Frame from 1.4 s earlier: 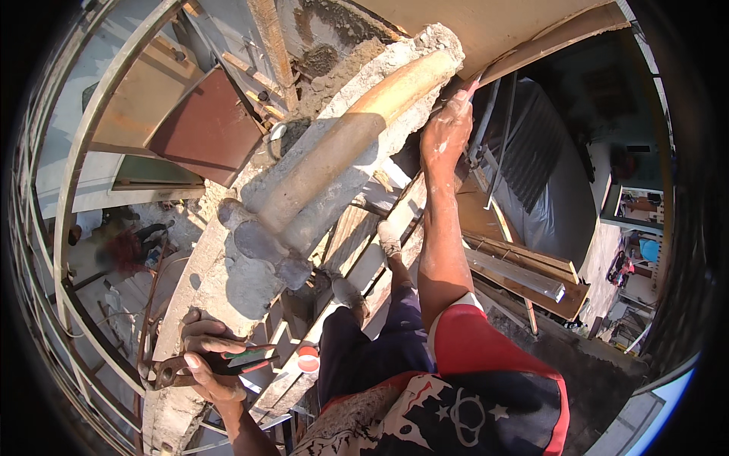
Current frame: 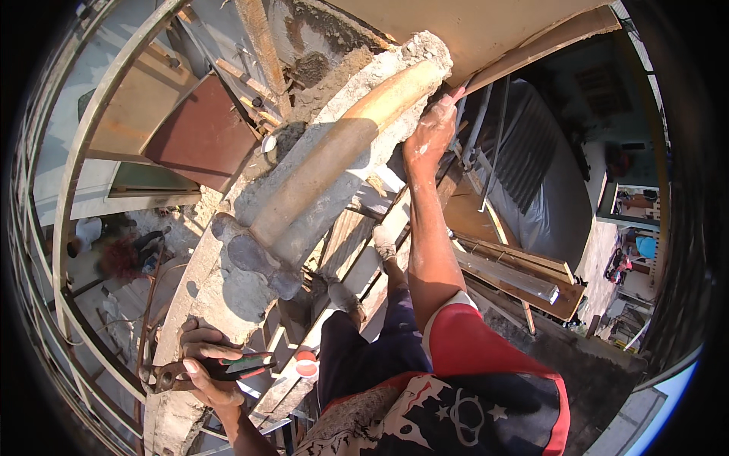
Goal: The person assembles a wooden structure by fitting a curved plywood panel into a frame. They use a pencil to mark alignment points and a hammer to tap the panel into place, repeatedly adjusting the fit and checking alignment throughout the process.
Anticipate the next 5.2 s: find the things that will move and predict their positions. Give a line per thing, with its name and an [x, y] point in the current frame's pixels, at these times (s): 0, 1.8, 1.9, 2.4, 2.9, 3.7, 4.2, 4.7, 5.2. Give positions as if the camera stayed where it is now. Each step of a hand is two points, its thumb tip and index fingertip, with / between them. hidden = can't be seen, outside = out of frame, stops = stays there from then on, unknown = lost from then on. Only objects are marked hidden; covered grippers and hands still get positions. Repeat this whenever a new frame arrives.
red utility knife: [457, 96] [432, 136] [437, 131] [446, 117] [453, 104] [441, 126] [405, 150] [443, 112] [507, 122]
right hand: [441, 102]/[437, 103] [417, 144]/[414, 147] [422, 138]/[419, 142] [407, 146]/[414, 141] [439, 111]/[440, 107] [426, 136]/[425, 132] [401, 156]/[403, 153] [428, 120]/[420, 129] [486, 111]/[474, 116]

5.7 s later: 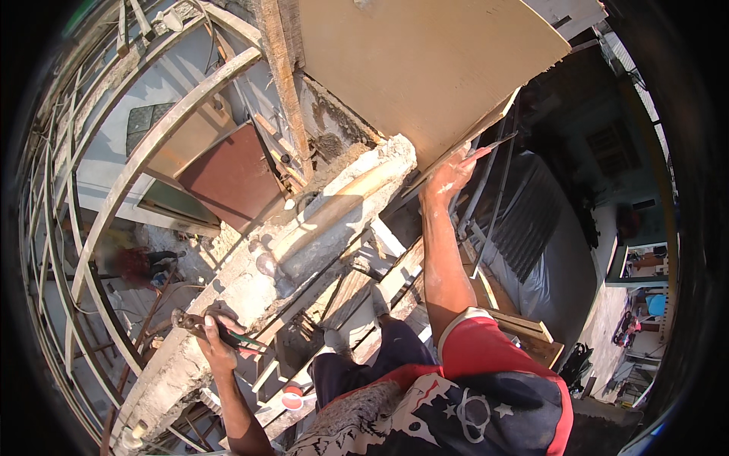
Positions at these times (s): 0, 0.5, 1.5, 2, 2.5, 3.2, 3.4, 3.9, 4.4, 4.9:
red utility knife: [483, 152] [475, 142] [216, 325] [206, 339] [210, 334] stops
pincers with green and red handles: [214, 331] [210, 323] [311, 429] [255, 443] [218, 392] [404, 304] [528, 242] [522, 167] [504, 163] [508, 179]
narrow plywood panel: [469, 137] [494, 110] [468, 151] [468, 151] [468, 151] [468, 151] [468, 151] [490, 121] [478, 115] [476, 110]
left hand: [204, 316]/[226, 320] [191, 309]/[213, 312] [293, 434]/[305, 417] [240, 447]/[253, 427] [175, 429]/[172, 420] [149, 415]/[151, 415] [139, 423]/[142, 421] [205, 421]/[181, 401] [461, 174]/[472, 168] [448, 130]/[469, 123]
right hand: [463, 147]/[455, 148] [465, 128]/[464, 133] [237, 333]/[222, 313] [216, 356]/[187, 338] [249, 405]/[238, 392] [367, 317]/[367, 290] [488, 235]/[481, 214] [499, 152]/[488, 137] [478, 150]/[463, 136] [475, 154]/[473, 139]

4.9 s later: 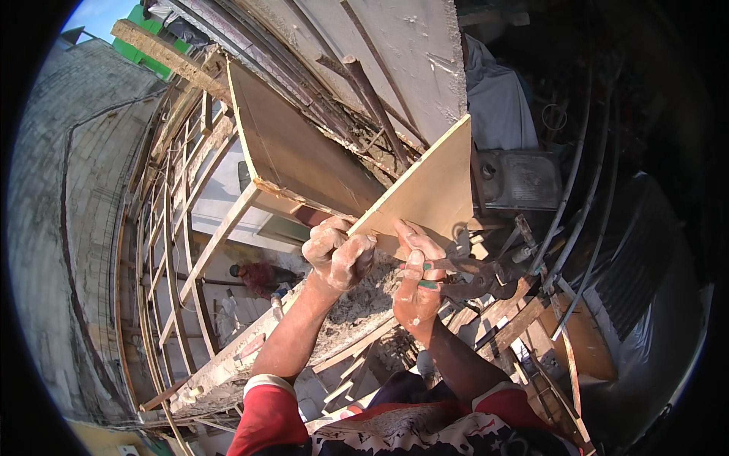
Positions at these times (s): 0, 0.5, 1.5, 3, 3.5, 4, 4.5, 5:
pincers with green and red handles: [467, 279] [474, 292] [395, 279] [414, 229] [429, 229] [423, 261] [413, 275] [413, 283]
left hand: [374, 233]/[369, 233] [372, 245]/[366, 242] [374, 244]/[369, 234] [372, 226]/[372, 226] [382, 227]/[384, 225] [386, 232]/[389, 227] [388, 231]/[385, 231] [385, 232]/[382, 230]
right hand: [412, 254]/[410, 237] [414, 267]/[414, 247] [371, 299]/[400, 284] [376, 263]/[405, 236] [386, 257]/[410, 243] [415, 275]/[410, 265] [418, 285]/[403, 283] [402, 299]/[398, 283]

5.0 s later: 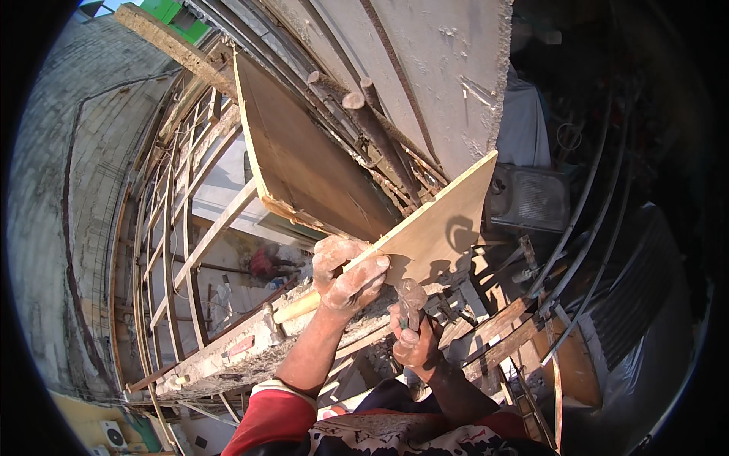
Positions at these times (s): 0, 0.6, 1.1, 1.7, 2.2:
pincers with green and red handles: [410, 308] [411, 305] [403, 296] [401, 289] [399, 289]
left hand: [387, 260]/[384, 262] [383, 261]/[362, 265] [390, 259]/[345, 265] stops

